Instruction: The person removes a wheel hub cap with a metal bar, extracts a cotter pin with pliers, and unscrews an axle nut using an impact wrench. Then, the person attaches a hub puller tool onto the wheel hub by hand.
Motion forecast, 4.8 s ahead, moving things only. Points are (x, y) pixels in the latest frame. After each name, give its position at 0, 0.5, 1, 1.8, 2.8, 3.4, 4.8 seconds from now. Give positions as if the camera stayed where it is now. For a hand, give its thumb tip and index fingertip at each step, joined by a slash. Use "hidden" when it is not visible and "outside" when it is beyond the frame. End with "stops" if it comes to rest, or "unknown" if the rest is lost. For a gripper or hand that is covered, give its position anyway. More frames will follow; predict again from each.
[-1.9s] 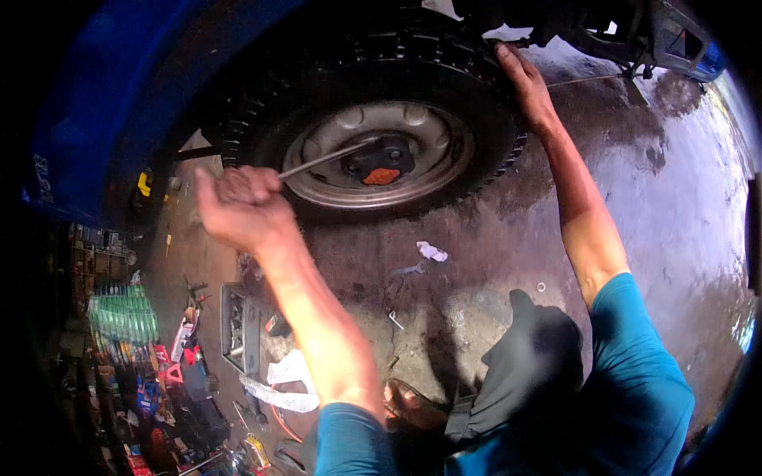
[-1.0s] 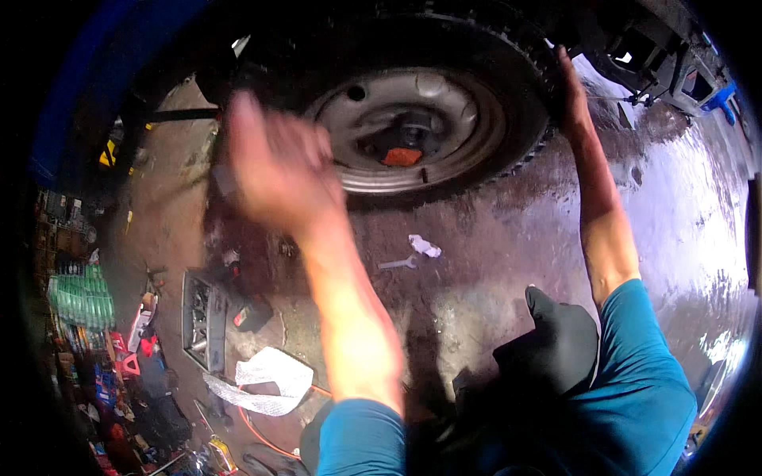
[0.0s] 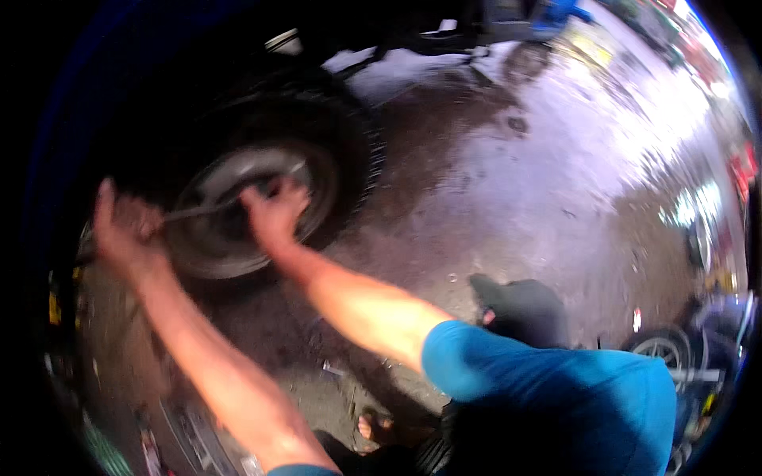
flat metal pry bar: (176, 215) (192, 223) (208, 245) (162, 287) (173, 277) (160, 241) hidden
black hub cap with orange center: (256, 205) (252, 211) (252, 210) (250, 217) (249, 216) (249, 216) (265, 228)
steel wheel with black tire: (252, 205) (252, 205) (252, 199) (251, 202) (258, 192) (265, 189) (256, 198)
left hand: (110, 182)/(126, 212) (99, 231)/(117, 227) (133, 300)/(172, 312) (113, 340)/(147, 353) (118, 301)/(138, 313) (98, 229)/(118, 258) (227, 227)/(247, 253)
right hand: (245, 194)/(275, 184) (245, 194)/(266, 181) (252, 186)/(268, 184) (275, 179)/(274, 176) (332, 21)/(340, 29) (368, 141)/(374, 133) (267, 227)/(285, 202)

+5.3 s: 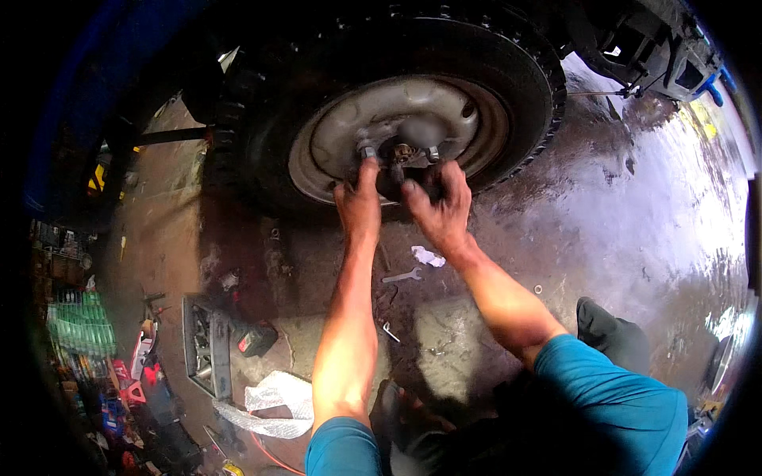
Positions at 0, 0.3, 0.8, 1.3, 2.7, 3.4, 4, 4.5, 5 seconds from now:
flat metal pry bar: (379, 244) (384, 246) (400, 250) (344, 226) (381, 328) stops
black hub cap with orange center: (408, 181) (405, 179) (402, 184) (395, 175) (413, 274) stops
bubble wrap sheet: (276, 403) (276, 403) (276, 403) (276, 403) (276, 403) (276, 403) (276, 403) (276, 403) (266, 421)
left hand: (365, 161)/(362, 172) (360, 163)/(364, 178) (356, 175)/(378, 178) (292, 163)/(301, 180) (346, 338)/(352, 341) (348, 341)/(352, 343) (350, 329)/(354, 333) (335, 350)/(327, 341) (311, 394)/(294, 398)
right hand: (408, 186)/(433, 182) (457, 159)/(466, 155) (441, 147)/(414, 144) (427, 160)/(397, 146) (405, 169)/(421, 154) (430, 160)/(432, 146) (421, 163)/(428, 151) (408, 206)/(407, 214) (379, 277)/(374, 274)

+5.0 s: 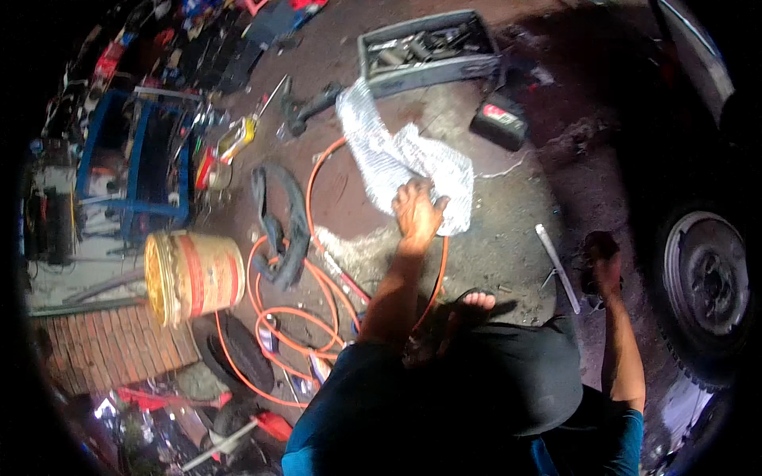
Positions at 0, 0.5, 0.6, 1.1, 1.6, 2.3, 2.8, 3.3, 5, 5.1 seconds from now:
bubble wrap sheet: (411, 169) (310, 267) (293, 290) (288, 365) (290, 397) stops
left hand: (446, 201)/(428, 181) (292, 298)/(283, 298) (274, 321)/(269, 324) (292, 374)/(277, 379) (356, 389)/(355, 385) (351, 407)/(337, 414) (344, 341)/(342, 335) (392, 164)/(387, 156) (338, 373)/(335, 372) (332, 383)/(329, 383)
right hand: (596, 249)/(596, 242) (594, 238)/(594, 229) (596, 235)/(596, 226) (609, 235)/(609, 225) (618, 232)/(617, 223) (593, 201)/(592, 196) (578, 234)/(590, 226) (576, 177)/(588, 169) (653, 394)/(666, 377) (662, 402)/(672, 385)

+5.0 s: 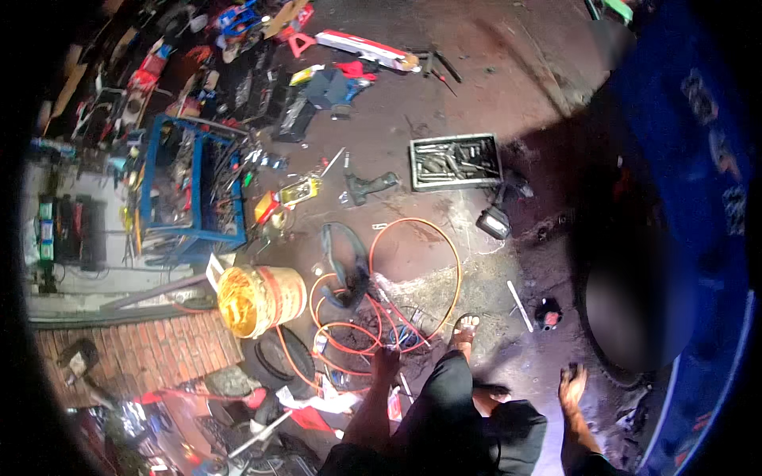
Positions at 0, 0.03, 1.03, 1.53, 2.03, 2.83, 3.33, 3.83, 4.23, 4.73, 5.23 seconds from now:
left hand: (392, 360)/(388, 360) (388, 366)/(384, 367) (343, 400)/(341, 397) (410, 214)/(411, 211) (468, 311)/(467, 305) (318, 396)/(316, 402) (321, 293)/(323, 297) (306, 157)/(309, 162) (435, 17)/(435, 18) outside outside
right hand: (566, 379)/(576, 373) (569, 384)/(578, 377) (692, 402)/(712, 382) outside (426, 472)/(423, 470) (618, 407)/(629, 397) unknown

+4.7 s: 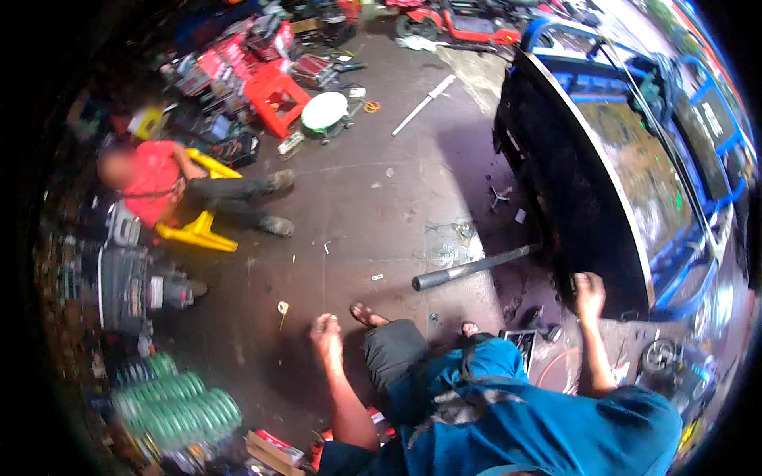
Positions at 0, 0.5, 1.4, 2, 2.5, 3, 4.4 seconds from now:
left hand: (333, 317)/(333, 315) (302, 228)/(303, 228) (299, 137)/(296, 141) (338, 126)/(338, 127) (354, 96)/(351, 96) (375, 159)/(372, 157) (362, 316)/(358, 315)
right hand: (585, 276)/(588, 276) (477, 298)/(466, 304) (430, 217)/(437, 231) (337, 241)/(334, 252) (286, 250)/(280, 256) (274, 307)/(273, 306) (289, 417)/(286, 414)

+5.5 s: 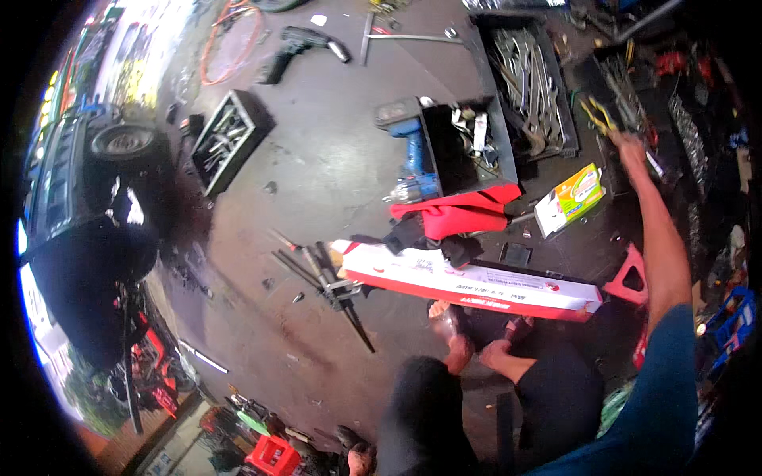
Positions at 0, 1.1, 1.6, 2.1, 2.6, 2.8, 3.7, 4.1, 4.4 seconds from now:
yellow-handled pliers: (600, 118) (207, 375) (164, 287) (106, 182) (101, 157) (115, 144) (141, 91) (133, 58) (135, 51)
left hand: (359, 448)/(364, 444) (222, 405)/(230, 396) (163, 305)/(179, 318) (99, 185)/(109, 201) (99, 146)/(105, 163) (117, 130)/(119, 138) (142, 75)/(147, 74) (133, 47)/(139, 44) (132, 45)/(140, 45)
right hand: (606, 139)/(608, 138) (456, 44)/(474, 54) unknown

